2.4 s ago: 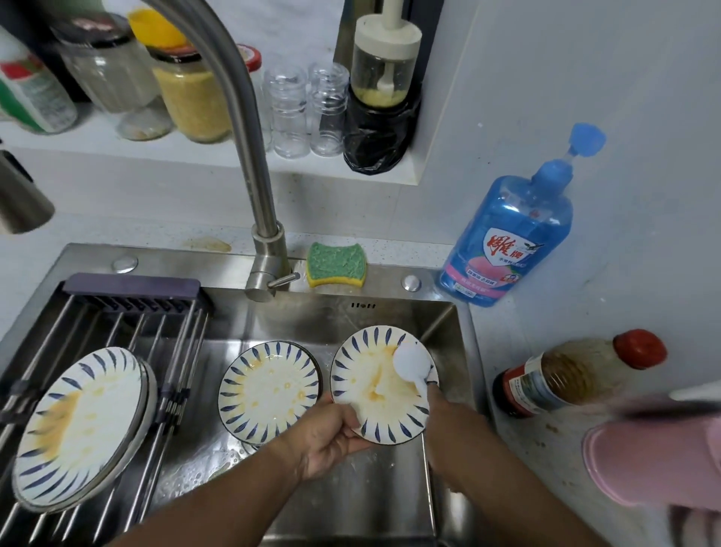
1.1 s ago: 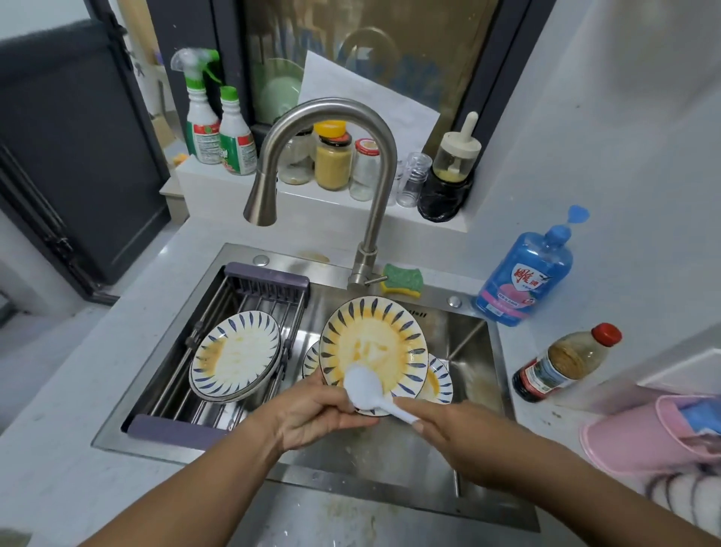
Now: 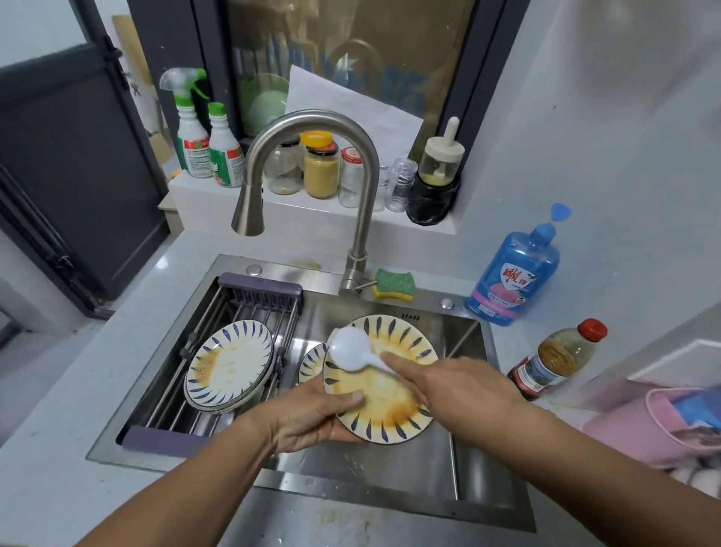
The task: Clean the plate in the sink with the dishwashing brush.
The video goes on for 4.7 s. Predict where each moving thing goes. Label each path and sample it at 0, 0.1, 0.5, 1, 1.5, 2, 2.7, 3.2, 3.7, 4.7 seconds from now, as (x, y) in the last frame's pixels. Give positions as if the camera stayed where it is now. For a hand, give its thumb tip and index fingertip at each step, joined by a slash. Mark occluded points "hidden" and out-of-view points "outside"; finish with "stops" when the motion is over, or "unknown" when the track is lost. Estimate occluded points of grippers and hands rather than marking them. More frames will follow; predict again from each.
white dishwashing brush: (371, 359) (392, 342) (366, 392) (410, 324) (425, 342) (405, 327) (413, 338) (415, 303) (413, 342) (366, 290)
blue-striped plate with orange smears: (381, 379) (374, 371) (357, 336) (357, 377) (367, 369) (347, 377) (336, 345) (345, 339) (324, 325) (370, 356)
left hand: (366, 400)/(374, 384) (359, 390)/(362, 376) (326, 334)/(346, 349) (327, 361)/(334, 378) (354, 388)/(349, 342) (352, 395)/(352, 366) (334, 353)/(330, 333) (339, 353)/(340, 338) (318, 326)/(324, 322) (365, 363)/(378, 327)
right hand: (409, 379)/(379, 348) (434, 369)/(400, 335) (389, 406)/(370, 386) (407, 355)/(423, 359) (421, 382)/(414, 375) (426, 330)/(408, 324) (434, 340)/(415, 330) (434, 311)/(418, 299) (435, 348)/(415, 341) (389, 345)/(377, 309)

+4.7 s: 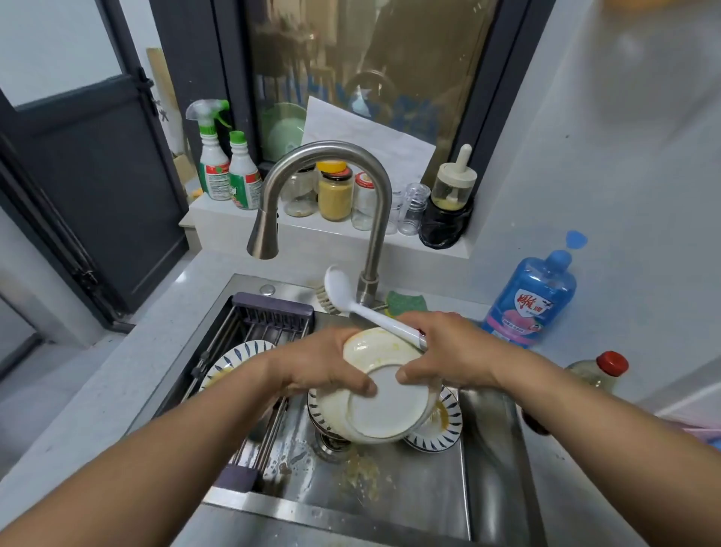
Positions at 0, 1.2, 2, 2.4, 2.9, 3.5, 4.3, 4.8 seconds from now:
white dishwashing brush: (376, 318) (431, 385) (418, 386) (416, 357) (389, 383) (398, 391) (430, 386) (460, 402)
blue-striped plate with orange smears: (379, 386) (351, 344) (361, 376) (357, 376) (338, 392) (343, 394) (343, 401) (343, 401)
left hand: (374, 393)/(388, 355) (339, 348)/(350, 342) (347, 363)/(358, 356) (363, 373)/(353, 361) (341, 427)/(372, 390) (342, 431)/(369, 403) (408, 428)/(404, 431) (411, 426)/(404, 425)
right hand: (398, 375)/(386, 338) (469, 413)/(446, 370) (442, 392)/(424, 383) (435, 372)/(425, 358) (408, 394)/(395, 379) (415, 401)/(404, 387) (438, 401)/(434, 386) (467, 423)/(464, 403)

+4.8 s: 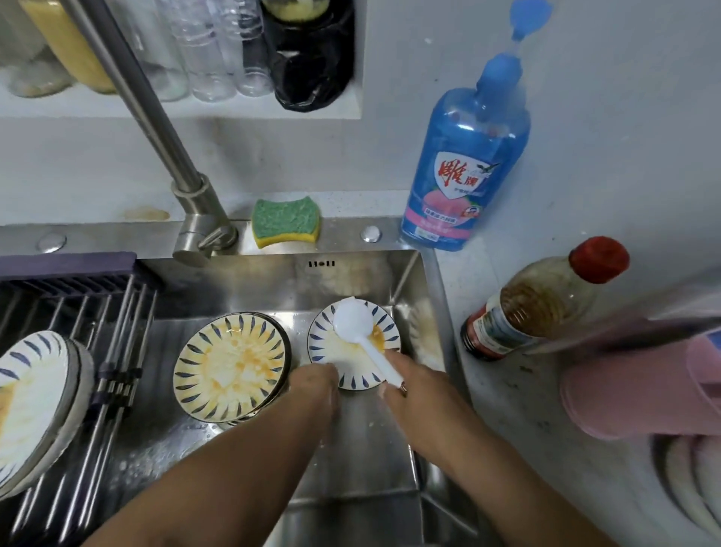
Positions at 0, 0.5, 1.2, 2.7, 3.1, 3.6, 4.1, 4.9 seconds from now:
white dishwashing brush: (372, 350) (359, 345) (355, 335) outside outside outside (92, 331) (225, 262)
blue-striped plate with a yellow stain: (354, 344) (357, 340) (300, 327) (157, 399) (113, 314) (142, 344) (184, 381) (145, 311)
left hand: (333, 373)/(329, 370) (336, 363)/(343, 359) (253, 391)/(283, 346) outside/(106, 439) outside/(77, 347) outside/(90, 325) (57, 452)/(111, 394) (25, 357)/(96, 351)
right hand: (382, 380)/(380, 349) (372, 373)/(383, 382) (388, 364)/(369, 322) (163, 427)/outside outside/(2, 467) (80, 403)/(31, 307) (277, 389)/(83, 292) (136, 352)/(218, 338)

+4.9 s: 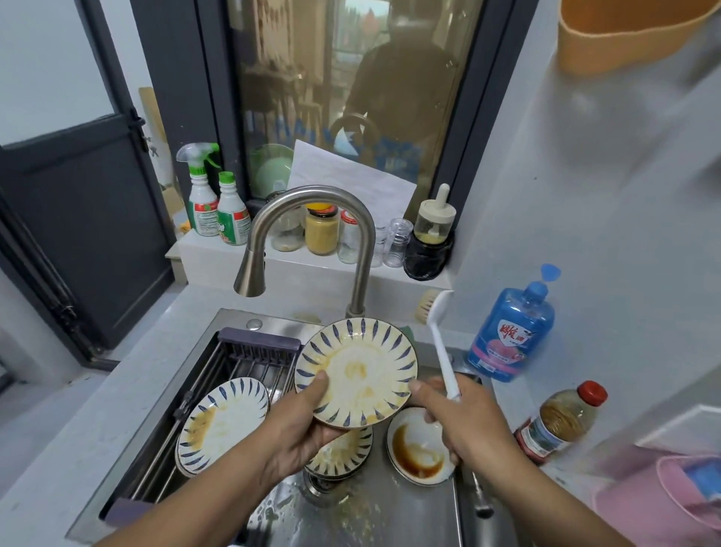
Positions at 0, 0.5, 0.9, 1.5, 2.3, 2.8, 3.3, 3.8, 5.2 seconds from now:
white dishwashing brush: (443, 355) (441, 378) (413, 353) (373, 390) (435, 372) (393, 345) (373, 384) (422, 379) (367, 385)
blue-striped plate with a yellow stain: (356, 372) (378, 394) (343, 400) (346, 406) (346, 386) (369, 416) (353, 403) (332, 371) (352, 380)
left hand: (327, 379)/(341, 386) (366, 464)/(374, 383) (349, 420)/(347, 381) (344, 422)/(351, 391) (329, 395)/(338, 376) (361, 423)/(365, 377) (345, 416)/(355, 386) (322, 374)/(316, 357) (326, 365)/(341, 358)
right hand: (412, 380)/(425, 385) (414, 398)/(404, 400) (427, 358)/(412, 352) (402, 409)/(380, 376) (422, 400)/(428, 369) (391, 414)/(388, 355) (404, 406)/(380, 370) (447, 399)/(427, 376) (392, 406)/(371, 376)

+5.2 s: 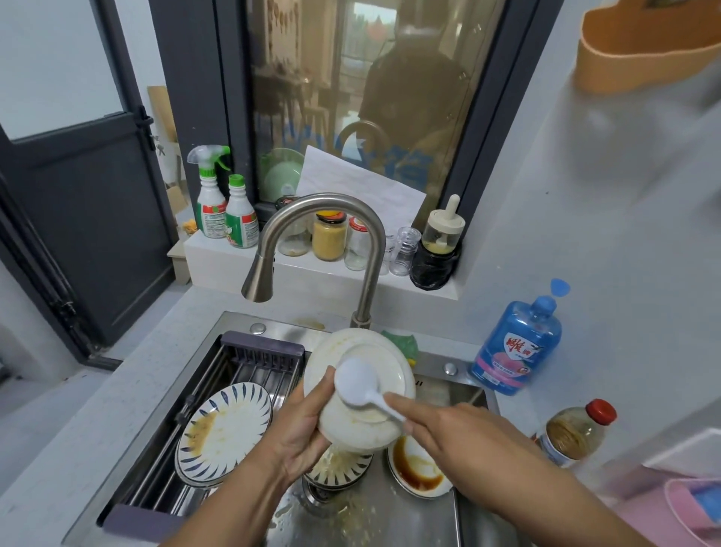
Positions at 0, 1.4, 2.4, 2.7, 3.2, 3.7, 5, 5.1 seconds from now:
white dishwashing brush: (377, 398) (381, 441) (364, 447) (390, 438) (439, 426) (443, 427) (341, 430) (339, 450)
blue-striped plate with a yellow stain: (359, 390) (336, 437) (336, 442) (337, 448) stops
plain white plate with brown sauce: (418, 466) (418, 466) (418, 466) (418, 466) (418, 466) (462, 391) (229, 532) (242, 516)
left hand: (334, 375)/(349, 368) (322, 469)/(367, 445) (341, 484)/(358, 453) (389, 482)/(385, 454) (399, 473)/(393, 481) (403, 475)/(404, 461) (320, 488)/(341, 445) (318, 481)/(339, 440)
right hand: (403, 421)/(381, 389) (399, 453)/(392, 440) (380, 465)/(382, 460) (399, 459)/(402, 464) (451, 456)/(450, 451) (452, 451)/(446, 444) (362, 439)/(349, 422) (362, 460)/(348, 438)

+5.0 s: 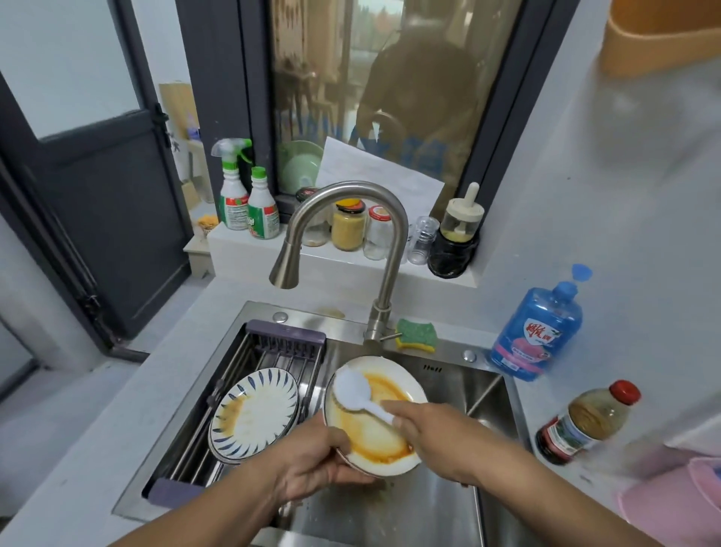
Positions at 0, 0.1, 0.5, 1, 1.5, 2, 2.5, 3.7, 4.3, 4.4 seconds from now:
white dishwashing brush: (372, 407) (371, 424) (393, 380) (408, 428) (414, 388) (417, 420) (389, 444) (437, 382) (468, 376) (471, 381)
plain white plate with brown sauce: (375, 416) (375, 402) (383, 404) (359, 388) (371, 395) (369, 381) (376, 394) (404, 425) (406, 390) (406, 388)
left hand: (353, 461)/(370, 423) (351, 455)/(368, 418) (357, 444)/(371, 407) (334, 381)/(352, 392) (350, 387)/(358, 394) (333, 368)/(357, 381) (338, 370)/(360, 388) (371, 458)/(402, 428) (387, 410)/(392, 373) (390, 405)/(388, 368)
right hand: (393, 414)/(378, 400) (395, 433)/(378, 414) (413, 387)/(398, 374) (428, 434)/(408, 422) (449, 415)/(420, 389) (432, 431)/(415, 415) (415, 454)/(392, 434) (437, 390)/(435, 411) (493, 388)/(472, 371) (497, 390)/(474, 376)

